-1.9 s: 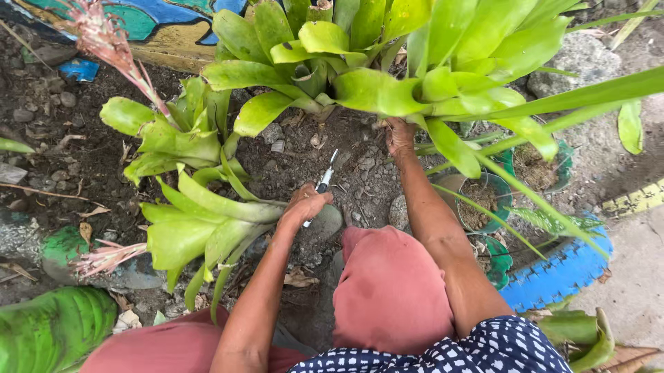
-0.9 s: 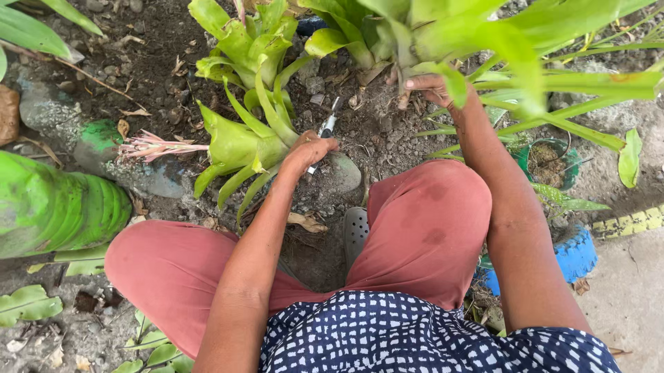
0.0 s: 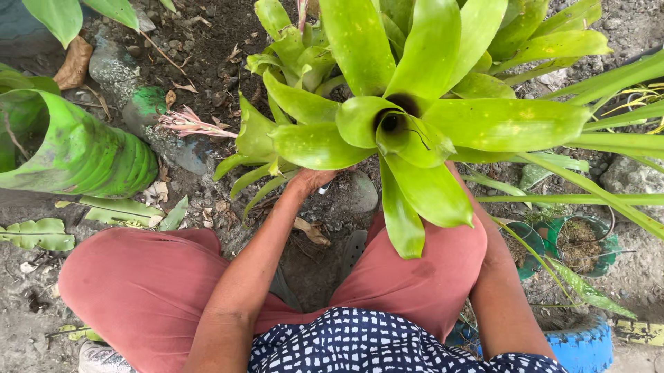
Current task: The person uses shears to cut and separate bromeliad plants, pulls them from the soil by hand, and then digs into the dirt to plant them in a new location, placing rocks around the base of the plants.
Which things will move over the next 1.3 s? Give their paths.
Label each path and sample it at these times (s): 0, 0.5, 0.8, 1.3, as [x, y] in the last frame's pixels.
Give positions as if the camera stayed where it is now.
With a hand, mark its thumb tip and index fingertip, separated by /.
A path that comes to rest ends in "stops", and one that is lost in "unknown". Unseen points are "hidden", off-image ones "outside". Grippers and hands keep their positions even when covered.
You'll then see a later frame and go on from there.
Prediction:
white-handled pruning shears: [323, 189] [322, 180] [323, 183] [322, 123]
large broad-leaved green bromeliad: [405, 114] [403, 112] [394, 108] [366, 80]
left hand: [356, 165]/[356, 152] [336, 141]/[342, 132] [346, 155]/[343, 147] [337, 142]/[342, 147]
right hand: [383, 126]/[380, 102] [387, 120]/[382, 96] [384, 119]/[381, 95] [358, 126]/[353, 104]

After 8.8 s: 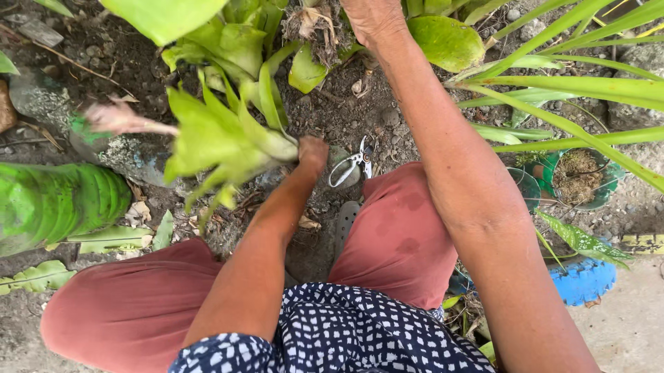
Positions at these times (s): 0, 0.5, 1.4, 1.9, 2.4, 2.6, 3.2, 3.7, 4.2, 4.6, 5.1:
large broad-leaved green bromeliad: hidden hidden [295, 3] [226, 16] [173, 37] [131, 46] outside outside outside outside outside
bromeliad with pink flower spike: [226, 140] [207, 157] [14, 200] [63, 189] [45, 336] outside hidden hidden hidden hidden hidden
small bromeliad with pink flower spike: [233, 41] [233, 41] [233, 41] [233, 41] [233, 41] [233, 41] [233, 41] [233, 41] [233, 41] [246, 15] outside
left hand: [321, 154]/[320, 150] [309, 164]/[305, 163] [212, 96]/[204, 94] [198, 103]/[184, 98] [125, 234]/[105, 229] [119, 335]/[100, 341] [140, 173]/[128, 156] [273, 91]/[240, 77] [229, 90]/[202, 79] [277, 87]/[246, 63] [239, 40]/[218, 32]

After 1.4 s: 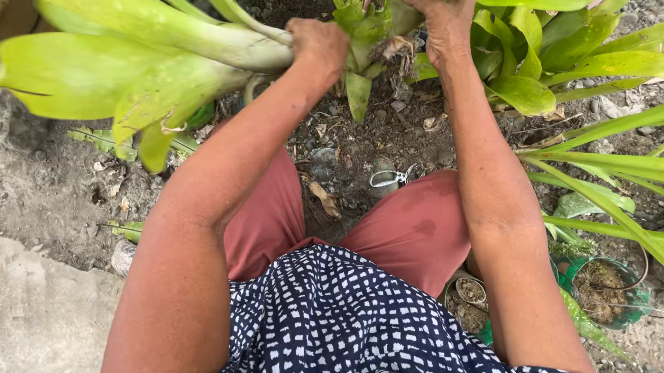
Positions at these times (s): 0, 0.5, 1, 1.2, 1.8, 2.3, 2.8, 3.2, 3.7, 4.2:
large broad-leaved green bromeliad: [436, 8] outside outside outside outside outside outside outside outside outside
bromeliad with pink flower spike: [156, 57] [166, 73] [53, 216] [12, 337] hidden hidden hidden hidden hidden hidden
small bromeliad with pink flower spike: [365, 36] [365, 36] [365, 36] [365, 36] [365, 36] [365, 36] [365, 36] [379, 11] outside outside
left hand: [331, 53]/[324, 49] [306, 61]/[297, 52] [193, 137]/[180, 125] [143, 217]/[126, 214] [251, 83]/[247, 67] [368, 79]/[346, 58] [331, 65]/[314, 47] [366, 82]/[352, 51] [358, 31]/[343, 18] [336, 13]/[330, 12]
right hand: [414, 2]/outside [363, 27]/outside outside outside outside outside outside outside outside outside

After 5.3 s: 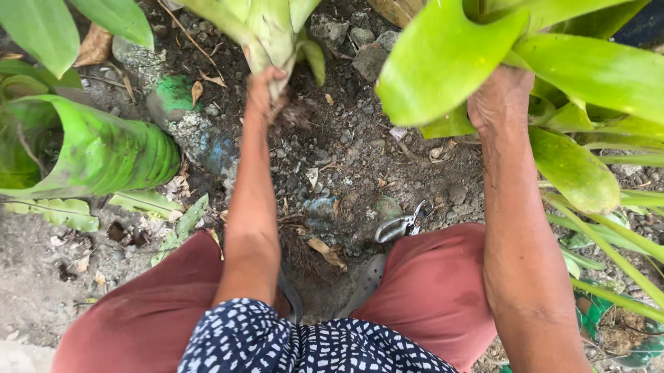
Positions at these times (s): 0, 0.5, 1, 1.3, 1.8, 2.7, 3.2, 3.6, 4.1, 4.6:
large broad-leaved green bromeliad: [498, 36] [453, 59] [420, 76] [479, 59] [498, 48] [466, 63] [477, 78] [504, 73] [535, 49] [570, 44]
small bromeliad with pink flower spike: [268, 23] [211, 95] [269, 99] [299, 109] [304, 144] [191, 169] outside hidden hidden hidden
left hand: [283, 76]/[284, 73] [254, 149]/[249, 139] [291, 170]/[266, 141] [309, 176]/[295, 155] [303, 193]/[291, 174] [198, 264]/[168, 236] outside [64, 301]/[59, 284] [303, 66]/[307, 54] [380, 67]/[377, 43]

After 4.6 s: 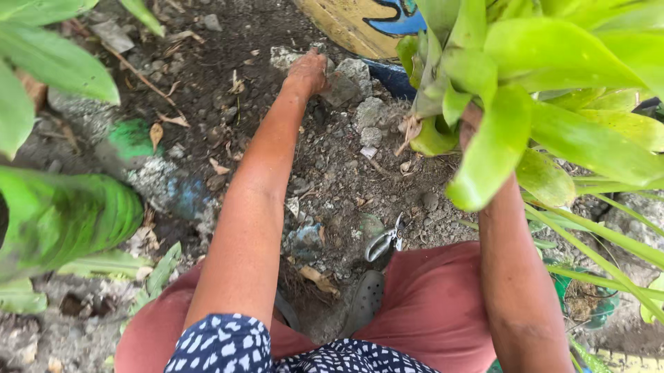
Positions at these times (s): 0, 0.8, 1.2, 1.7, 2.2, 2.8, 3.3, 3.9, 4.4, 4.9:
large broad-leaved green bromeliad: [508, 73] [526, 105] [527, 118] [516, 116] [537, 112] [546, 117] [565, 115] [603, 127] [588, 131] [568, 107]
flat angular gray rock: [338, 89] [338, 89] [341, 138] [390, 145] [390, 145] [390, 145] [382, 157] [402, 118] [427, 114] [434, 107]
oval speckled gray rock: [356, 75] [356, 75] [356, 75] [385, 109] [400, 104] [413, 99] [413, 99] [413, 99] [401, 98] [409, 90]
terracotta shard: hidden hidden [355, 106] [368, 189] stops
left hand: [329, 85]/[321, 62] [366, 106]/[363, 65] [352, 125]/[343, 98] [381, 125]/[377, 122] [386, 130]/[379, 114] [396, 105]/[397, 95] [372, 144]/[379, 132] [388, 116]/[381, 100] [405, 130]/[406, 108] [414, 125]/[408, 96]
right hand: [450, 103]/[469, 68] [480, 119]/[490, 96] [484, 125]/[498, 97] [473, 111]/[491, 82] [490, 118]/[512, 92] [499, 120]/[529, 94] [526, 125]/[579, 93] [542, 131]/[587, 101] [518, 144]/[550, 114] [505, 140]/[521, 114]

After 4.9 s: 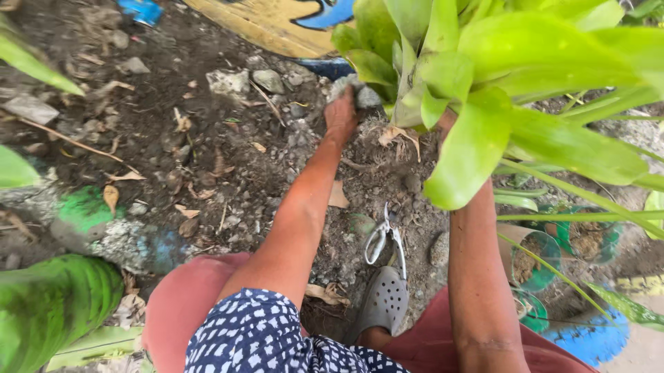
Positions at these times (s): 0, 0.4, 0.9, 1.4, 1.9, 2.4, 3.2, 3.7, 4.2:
large broad-leaved green bromeliad: [482, 73] [431, 77] [398, 47] [410, 44] [392, 31] [384, 40] [418, 49] [408, 33] [439, 55]
rough whitish concrete chunk: [228, 83] [228, 83] [228, 83] [228, 83] [228, 83] [231, 74] [259, 51] [285, 67] [284, 58]
flat angular gray rock: [367, 98] [355, 110] stops
small greenish-gray stone: [268, 81] [271, 77] [275, 73] hidden hidden hidden [308, 80] stops
left hand: [364, 116]/[351, 91] [287, 95]/[296, 73] [277, 86]/[276, 69] [310, 85]/[308, 73] [302, 84]/[303, 72] [244, 92]/[220, 63] [267, 60]/[239, 42] [284, 55]/[266, 59] [264, 86]/[245, 58]
right hand: [436, 115]/[445, 88] [394, 110]/[392, 92] [354, 64]/[354, 47] [381, 56]/[379, 38] [353, 46]/[356, 31] [346, 60]/[352, 38] [389, 47]/[390, 35] [368, 51]/[371, 40] [412, 45]/[411, 36]

